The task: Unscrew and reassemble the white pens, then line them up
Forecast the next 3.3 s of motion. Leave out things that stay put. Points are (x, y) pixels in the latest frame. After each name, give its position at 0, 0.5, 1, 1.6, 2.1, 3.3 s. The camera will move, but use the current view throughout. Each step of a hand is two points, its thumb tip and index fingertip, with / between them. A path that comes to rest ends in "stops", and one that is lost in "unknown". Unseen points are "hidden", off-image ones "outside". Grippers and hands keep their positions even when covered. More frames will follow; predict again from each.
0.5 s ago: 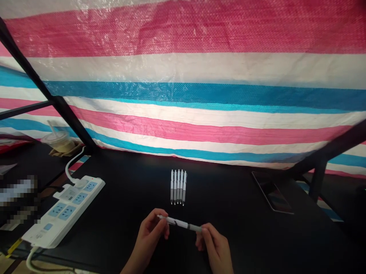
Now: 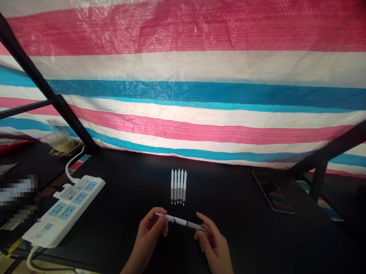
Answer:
white pen: (180, 221) (176, 222) (174, 226) (167, 203) (170, 208) (168, 186)
left hand: (163, 215)/(166, 214) (162, 214)/(164, 211) (162, 221)/(164, 220) (165, 190)/(159, 175) (169, 194)/(163, 184) (172, 178)/(168, 167)
right hand: (198, 229)/(194, 223) (196, 230)/(190, 236) (194, 232)/(195, 250) (186, 226)/(179, 229) (183, 228)/(176, 232) (183, 226)/(177, 231)

